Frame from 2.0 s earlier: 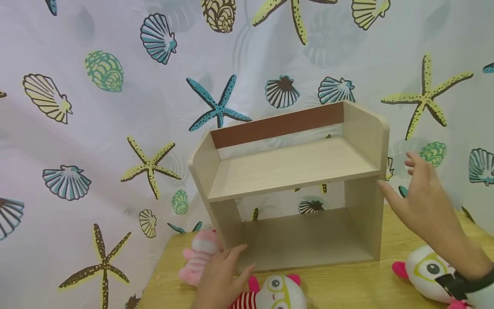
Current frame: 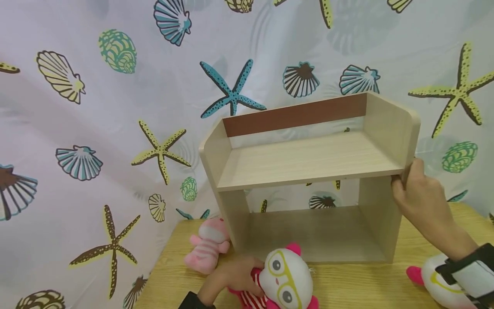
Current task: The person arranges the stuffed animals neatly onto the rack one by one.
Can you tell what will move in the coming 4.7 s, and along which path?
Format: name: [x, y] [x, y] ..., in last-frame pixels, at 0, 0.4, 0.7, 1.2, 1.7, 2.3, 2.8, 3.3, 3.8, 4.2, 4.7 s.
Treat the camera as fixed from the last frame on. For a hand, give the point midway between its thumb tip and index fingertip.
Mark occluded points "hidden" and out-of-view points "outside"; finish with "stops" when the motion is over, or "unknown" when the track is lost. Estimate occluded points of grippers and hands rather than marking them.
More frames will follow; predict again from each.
panda plush with yellow glasses and red striped shirt: [276, 284] [280, 251] [277, 236] [269, 223] [270, 218] [269, 215] stops
left hand: [266, 280] [275, 251] [273, 237] [269, 226] [270, 218] [269, 213] [269, 213] [271, 210] [269, 208] [259, 208] [260, 213]

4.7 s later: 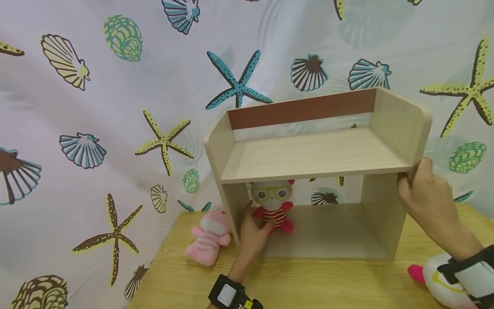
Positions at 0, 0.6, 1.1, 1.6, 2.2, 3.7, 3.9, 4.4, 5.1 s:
pink hippo plush: [209, 237] [209, 237] [209, 237] [209, 237] [214, 236] [216, 234] [213, 233] [205, 226] [198, 226]
left hand: [263, 208] [260, 211] [229, 210] [218, 215] [208, 225] [212, 236] [210, 234] [205, 229] [204, 226]

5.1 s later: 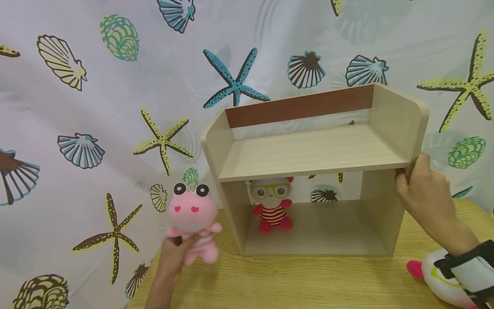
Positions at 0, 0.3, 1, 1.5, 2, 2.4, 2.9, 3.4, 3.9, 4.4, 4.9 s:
pink hippo plush: [193, 223] [206, 224] [236, 228] [271, 228] [297, 219] [311, 214] [326, 210] [336, 207] [338, 205] [341, 204] [342, 202]
left hand: [203, 225] [214, 226] [242, 230] [274, 229] [299, 222] [314, 218] [335, 209] [339, 206] [343, 203] stops

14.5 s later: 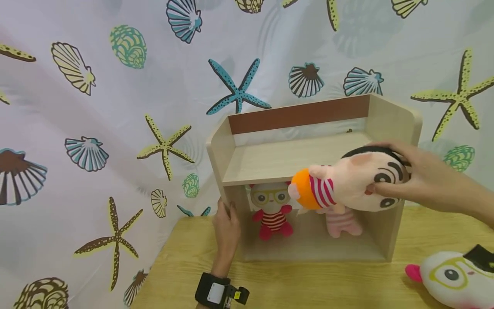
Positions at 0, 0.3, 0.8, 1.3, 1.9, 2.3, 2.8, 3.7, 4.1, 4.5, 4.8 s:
Shin-chan plush doll with orange shorts: [349, 183] [343, 157] [326, 134] [305, 123] [281, 127] [271, 124] [264, 124] [256, 123] stops
right hand: [362, 168] [356, 143] [339, 118] [313, 101] [281, 106] [269, 102] [260, 103] [249, 103] stops

